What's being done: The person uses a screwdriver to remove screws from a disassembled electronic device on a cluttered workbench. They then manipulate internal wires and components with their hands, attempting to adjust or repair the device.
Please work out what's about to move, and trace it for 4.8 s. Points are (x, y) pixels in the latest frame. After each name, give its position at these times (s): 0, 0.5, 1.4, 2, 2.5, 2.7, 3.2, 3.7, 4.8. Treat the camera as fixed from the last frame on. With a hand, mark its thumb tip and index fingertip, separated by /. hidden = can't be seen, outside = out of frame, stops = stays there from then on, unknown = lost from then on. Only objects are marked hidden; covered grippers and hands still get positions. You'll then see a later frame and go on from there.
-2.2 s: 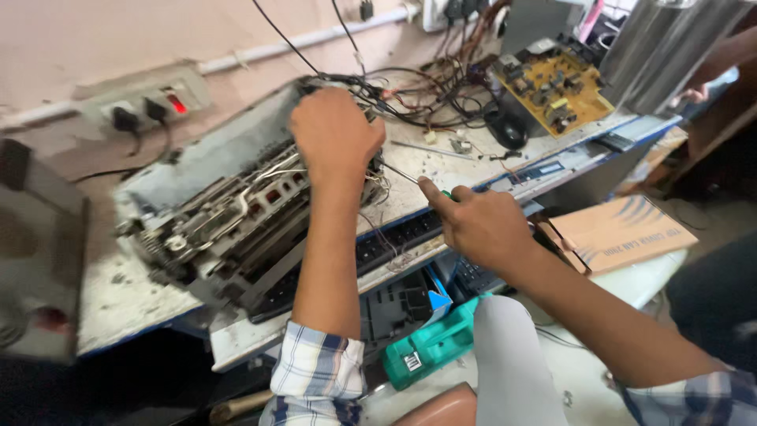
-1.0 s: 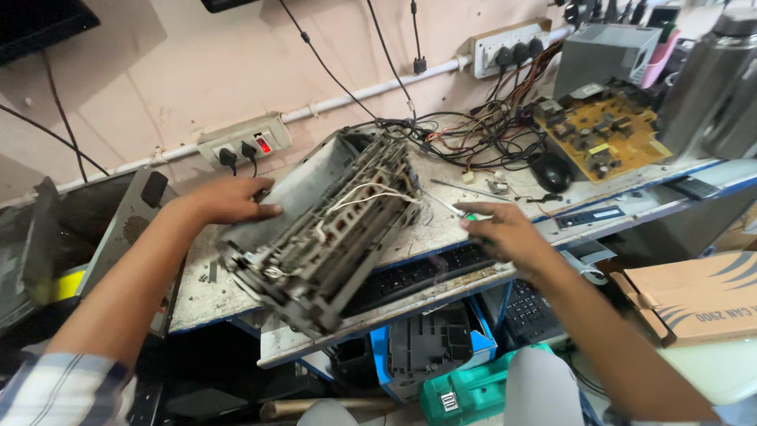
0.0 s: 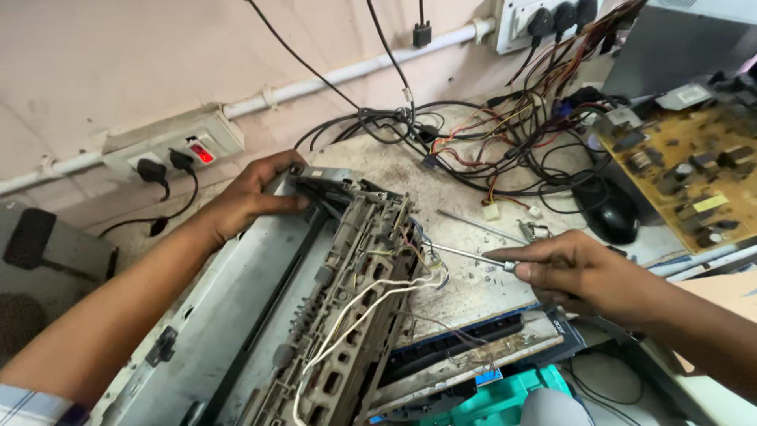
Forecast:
grey disassembled printer chassis: (278, 317) (285, 330) outside outside (320, 359) (299, 371) outside stops
green-handled screwdriver: (511, 266) (519, 271) (526, 302) (519, 314) (522, 338) (527, 363) (549, 379) (557, 395) (536, 407)
left hand: (301, 205)/(307, 178) (311, 206)/(319, 169) (390, 404)/(314, 372) outside/(299, 405) (303, 386)/(257, 301) (341, 319)/(277, 250) outside outside unknown
right hand: (514, 275)/(494, 263) (524, 292)/(508, 253) (517, 325)/(528, 289) (514, 330)/(518, 301) (521, 355)/(522, 327) (526, 385)/(528, 349) (550, 398)/(554, 371) outside/(560, 402) outside/(548, 395)

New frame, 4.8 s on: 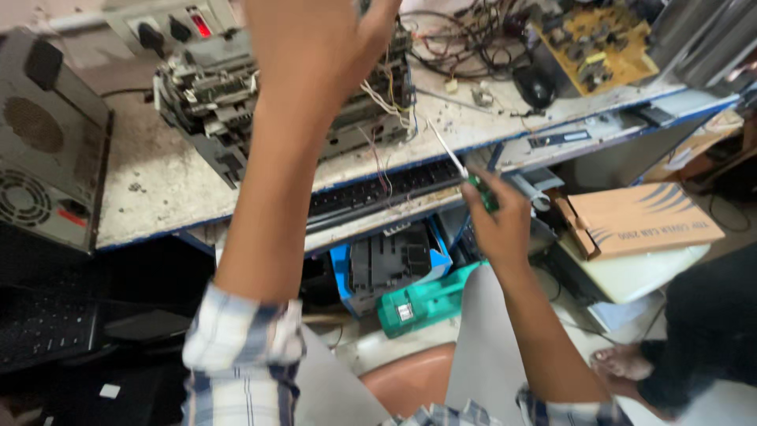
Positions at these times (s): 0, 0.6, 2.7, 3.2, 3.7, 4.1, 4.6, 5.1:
grey disassembled printer chassis: (242, 101) (275, 96) (283, 107) (296, 104) stops
green-handled screwdriver: (466, 175) (451, 152) (464, 117) (464, 139) (467, 145) (468, 135) (467, 140) (464, 141)
right hand: (467, 188)/(475, 171) (449, 162)/(457, 144) (462, 131)/(469, 110) (469, 137)/(476, 139) (463, 145)/(474, 143) (461, 150)/(478, 129) (465, 143)/(477, 137) (461, 150)/(476, 129)

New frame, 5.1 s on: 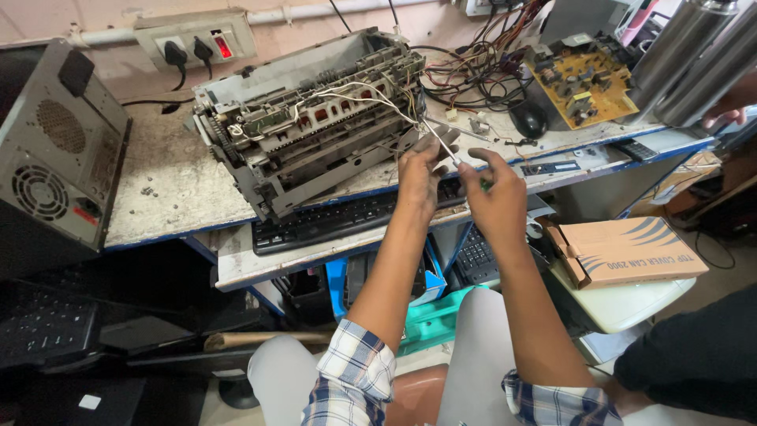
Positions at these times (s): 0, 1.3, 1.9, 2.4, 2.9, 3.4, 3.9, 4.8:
green-handled screwdriver: (460, 164) (475, 118) (457, 127) (444, 132) (472, 118) (462, 132) (450, 133) (480, 114)
left hand: (434, 141)/(443, 130) (404, 277)/(403, 270) (382, 318)/(379, 313) (388, 323)/(386, 316) (425, 307)/(424, 302) (422, 324)/(423, 320) (419, 330)/(421, 324) (428, 149)/(430, 151)
right hand: (457, 172)/(471, 154) (460, 134)/(466, 129) (442, 153)/(443, 141) (432, 152)/(436, 146) (447, 141)/(457, 141) (446, 145)/(445, 140) (436, 153)/(441, 144) (450, 140)/(471, 140)

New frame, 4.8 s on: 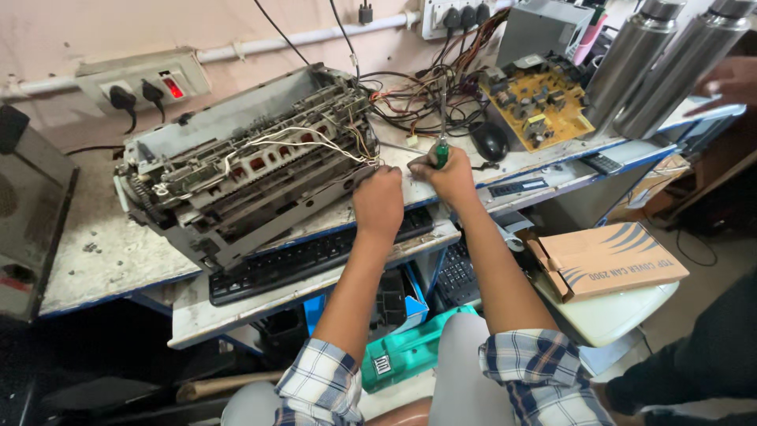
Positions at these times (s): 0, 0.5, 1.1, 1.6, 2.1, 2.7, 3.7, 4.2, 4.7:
green-handled screwdriver: (442, 142) (427, 163) (437, 149) (464, 163) (167, 312) (76, 227) (23, 361) (150, 158) (70, 100)
left hand: (392, 181)/(395, 183) (389, 185)/(395, 173) (264, 283)/(263, 270) (131, 295)/(120, 287) (69, 276)/(74, 267) (67, 262)/(54, 247) (61, 256)/(50, 249) (59, 215)/(87, 176) (88, 210)/(138, 187)
right hand: (415, 169)/(436, 168) (413, 180)/(415, 172) (421, 170)/(429, 170) (429, 184)/(452, 175) (129, 361)/(165, 345) (89, 245)/(87, 240) (38, 382)/(55, 323) (119, 147)/(130, 92) (32, 83)/(30, 37)

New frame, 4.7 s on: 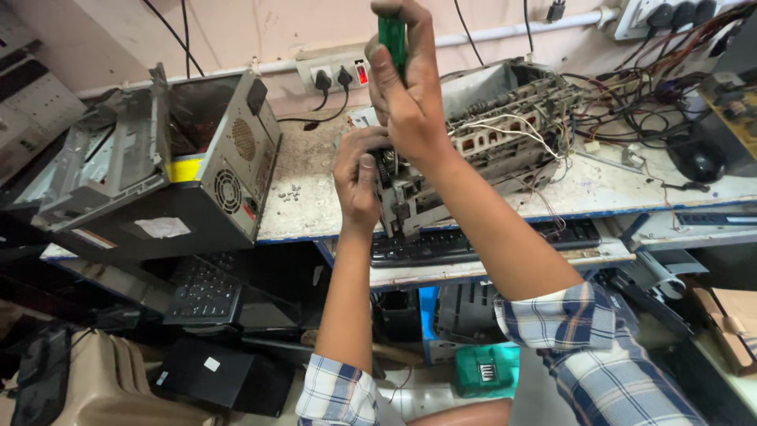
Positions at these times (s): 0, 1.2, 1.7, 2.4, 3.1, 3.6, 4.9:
green-handled screwdriver: (394, 65) (393, 109) (388, 112) (404, 84) (406, 87) (430, 91) (487, 93)
left hand: (370, 154)/(390, 144) (397, 151)/(394, 141) (393, 147)/(407, 137) (407, 145)/(389, 126) (394, 141)/(382, 132) (395, 192)/(387, 184) (407, 189)/(405, 182)
right hand: (380, 49)/(387, 14) (378, 46)/(376, 41) (372, 42)/(358, 36) (354, 65)/(366, 23) (364, 76)/(372, 5) (412, 71)/(427, 14) (462, 47)/(458, 36)

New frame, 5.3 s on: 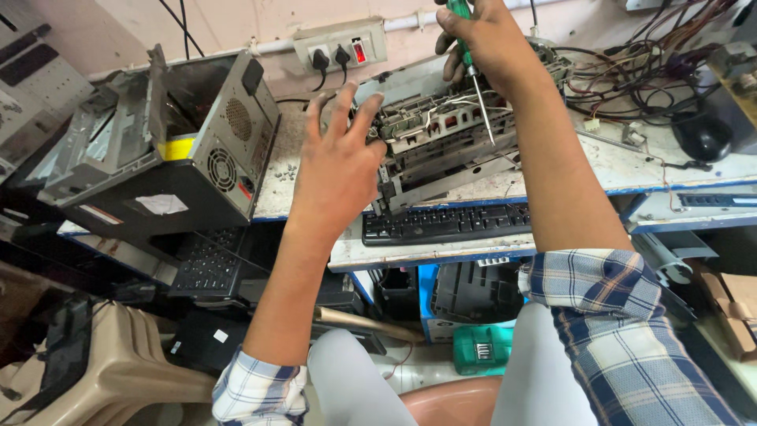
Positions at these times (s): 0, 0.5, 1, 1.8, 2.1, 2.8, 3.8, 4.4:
grey disassembled printer chassis: (455, 128) (455, 128) (455, 128) (455, 128) (455, 128) (455, 128) (449, 109) (421, 106)
green-handled screwdriver: (470, 65) (475, 62) (478, 63) (473, 64) (473, 62) (468, 57) (577, 121) (569, 139)
left hand: (376, 162)/(373, 160) (386, 157)/(372, 156) (386, 159)/(377, 154) (380, 150)/(367, 154) (386, 153)/(375, 148) (292, 172)/(288, 177) (429, 112)/(408, 89) (421, 77)/(402, 79)
right hand: (441, 15)/(441, 16) (452, 23)/(447, 42) (458, 20)/(450, 45) (448, 26)/(444, 46) (450, 26)/(445, 44) (435, 13)/outside (589, 72)/(581, 66) (571, 93)/(562, 92)

